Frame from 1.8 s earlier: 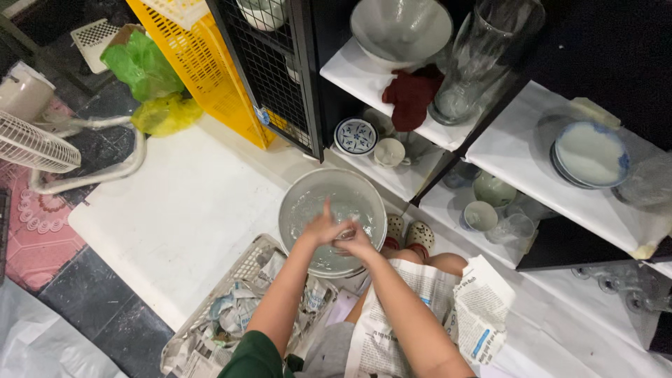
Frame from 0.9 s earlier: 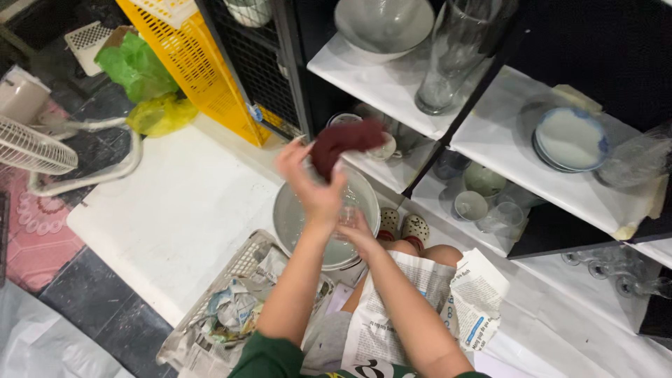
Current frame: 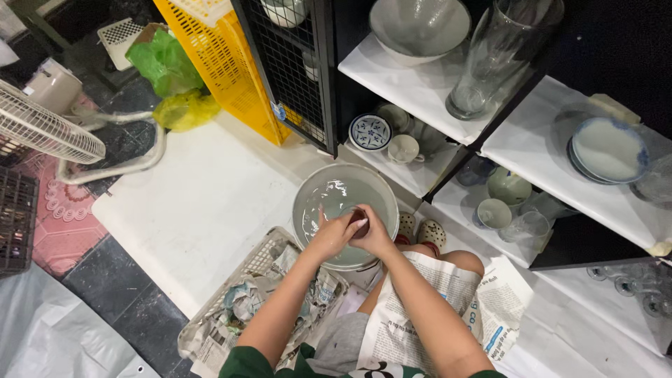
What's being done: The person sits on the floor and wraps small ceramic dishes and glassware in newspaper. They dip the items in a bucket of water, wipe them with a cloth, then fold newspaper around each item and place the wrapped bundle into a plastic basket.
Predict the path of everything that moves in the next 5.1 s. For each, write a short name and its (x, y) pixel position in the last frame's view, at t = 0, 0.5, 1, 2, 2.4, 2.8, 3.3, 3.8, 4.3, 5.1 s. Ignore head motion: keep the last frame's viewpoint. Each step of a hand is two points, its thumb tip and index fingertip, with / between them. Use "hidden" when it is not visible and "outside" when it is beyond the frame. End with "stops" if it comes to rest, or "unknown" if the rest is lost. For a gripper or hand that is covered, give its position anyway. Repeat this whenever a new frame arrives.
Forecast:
dark red cloth: (358, 222) (345, 226) (338, 215) stops
left hand: (360, 223)/(358, 218) (334, 213)/(334, 217) (323, 211)/(328, 210) (332, 219)/(331, 217) (346, 225)/(342, 222) (328, 216)/(335, 214) (342, 227)/(339, 223) (330, 220)/(331, 218) (348, 226)/(341, 221) (348, 226)/(338, 223)
right hand: (347, 240)/(355, 208) (350, 242)/(353, 211) (354, 220)/(352, 208) (358, 214)/(363, 209) (357, 216)/(367, 206) (372, 212)/(365, 204) (356, 219)/(359, 210) (366, 212)/(365, 211) stops

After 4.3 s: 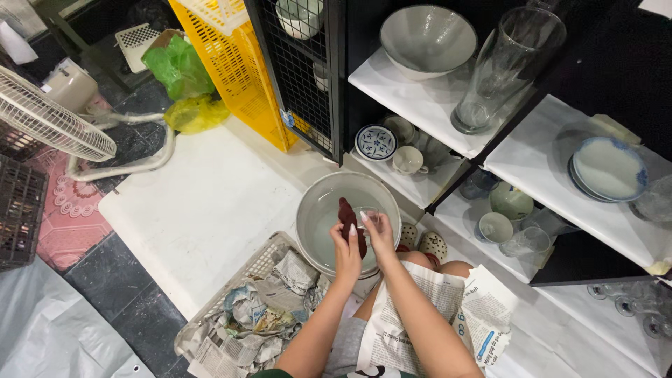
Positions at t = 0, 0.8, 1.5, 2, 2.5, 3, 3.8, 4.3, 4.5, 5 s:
small clear glass cup: (366, 219) (363, 222) (364, 220) (358, 227) (363, 230) (372, 226) (376, 217) (375, 225) (391, 229) (446, 241)
dark red cloth: (350, 223) (346, 222) (349, 222) (347, 223) (343, 242) (341, 225) (484, 179) (528, 142) stops
left hand: (351, 230)/(344, 225) (351, 230)/(341, 227) (352, 229)/(345, 227) (332, 213)/(339, 214) (333, 226)/(347, 230) (319, 212)/(331, 212) (489, 178)/(476, 166) (519, 186)/(526, 156) (426, 217)/(428, 190) (372, 265)/(384, 268)
right hand: (366, 218)/(368, 215) (366, 218)/(365, 211) (364, 219)/(362, 210) (362, 227)/(359, 209) (379, 216)/(365, 208) (387, 213)/(374, 210) (386, 217)/(370, 214) (394, 218)/(374, 211) (412, 214)/(388, 204) (482, 241)/(451, 213)

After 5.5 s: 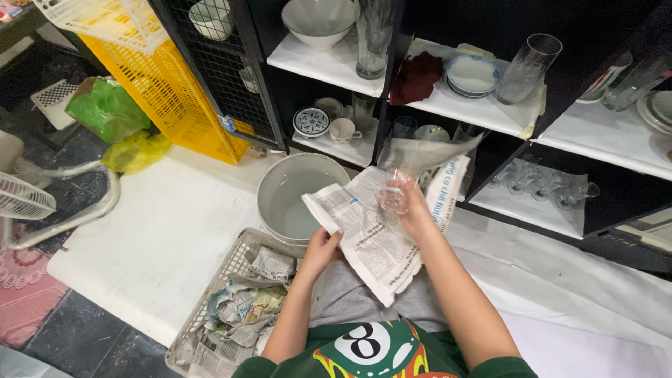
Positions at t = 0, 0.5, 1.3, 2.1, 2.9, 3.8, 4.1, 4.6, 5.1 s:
small clear glass cup: (395, 194) (383, 224) (389, 237) hidden hidden hidden hidden hidden hidden
large newspaper sheet with blue headline: (383, 226) (395, 223) (399, 215) (395, 210) (389, 213) (391, 228) (391, 225) (385, 233) (381, 231)
left hand: (340, 232)/(341, 229) (362, 267)/(364, 263) (388, 269)/(393, 266) (388, 260)/(392, 227) (384, 265)/(383, 229) (385, 264)/(385, 229) (380, 259)/(385, 227) (378, 267)/(384, 232) (377, 251)/(386, 217)
right hand: (404, 179)/(398, 174) (372, 242)/(384, 213) (384, 246)/(389, 214) (420, 234)/(419, 216) (396, 267)/(389, 229) (400, 269)/(396, 234) (396, 267)/(399, 229) (395, 267)/(391, 237) (388, 260)/(393, 233)

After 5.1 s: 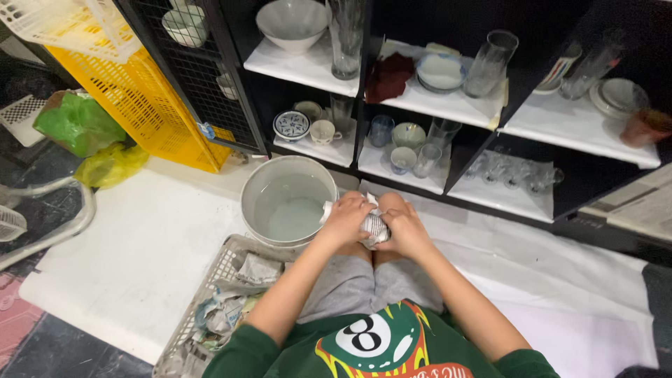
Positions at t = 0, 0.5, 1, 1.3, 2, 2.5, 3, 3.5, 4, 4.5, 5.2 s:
large newspaper sheet with blue headline: (371, 223) (396, 216) (402, 221) (408, 226) (410, 222) (425, 224) (424, 227) (415, 227) (420, 226) (421, 223) (318, 221)
left hand: (368, 239)/(375, 205) (390, 214)/(382, 191) (416, 223)/(391, 191) (414, 233)/(407, 197) (390, 227)/(371, 206) (419, 230)/(423, 211) (413, 219)/(427, 214) (417, 220)/(424, 207) (419, 221)/(416, 202) (421, 251)/(422, 202) (331, 235)/(305, 217)
right hand: (379, 247)/(383, 221) (401, 246)/(405, 217) (428, 228)/(423, 214) (415, 231)/(423, 214) (435, 228)/(449, 224) (426, 231)/(433, 223) (429, 238)/(428, 227) (434, 222)/(440, 199) (422, 224)/(426, 209) (434, 224)/(430, 216) (331, 221)/(325, 201)

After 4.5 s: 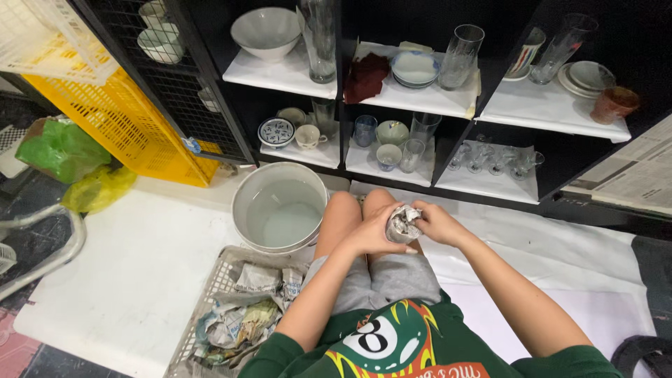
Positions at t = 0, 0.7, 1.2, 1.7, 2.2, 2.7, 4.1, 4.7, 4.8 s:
large newspaper sheet with blue headline: (403, 224) (302, 231) (251, 298) (253, 304) (251, 270) (245, 281) stops
newspaper piece with blue text box: hidden hidden (259, 315) (259, 315) (259, 315) (259, 315) (301, 247) (346, 222) (354, 226)
left hand: (404, 250)/(401, 203) (316, 244)/(290, 228) (262, 294)/(235, 295) (262, 297)/(241, 301) (249, 258)/(225, 269) (237, 295)/(213, 293) (276, 243)/(275, 236) (303, 247)/(303, 242) (308, 249)/(303, 246)
right hand: (415, 223)/(411, 215) (315, 230)/(308, 211) (298, 244)/(296, 243) (293, 242)/(291, 245) (299, 238)/(295, 243) (292, 246)/(288, 243) (337, 246)/(333, 248) (399, 229)/(397, 229) (405, 230)/(403, 229)

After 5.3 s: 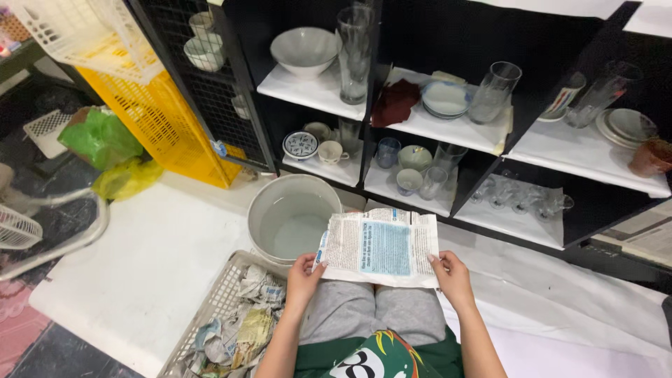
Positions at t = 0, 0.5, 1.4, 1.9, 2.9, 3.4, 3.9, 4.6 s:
newspaper piece with blue text box: (381, 248) (384, 249) (373, 247) (376, 248) (378, 246) (377, 243) (379, 245) (363, 241)
small clear stemmed glass: hidden hidden hidden (484, 193) (490, 196) (509, 211) (317, 198) (309, 221)
left hand: (324, 264)/(318, 256) (341, 255)/(349, 235) (397, 273)/(402, 247) (416, 285)/(414, 257) (410, 268)/(408, 246) (410, 264)/(405, 235) (412, 265)/(405, 235) (390, 252)/(391, 235)
right hand: (431, 257)/(433, 260) (429, 259)/(434, 259) (427, 224)/(437, 210) (400, 200)/(401, 188) (474, 201)/(482, 195) (500, 210)/(510, 207) (319, 211)/(313, 191) (312, 227)/(306, 227)

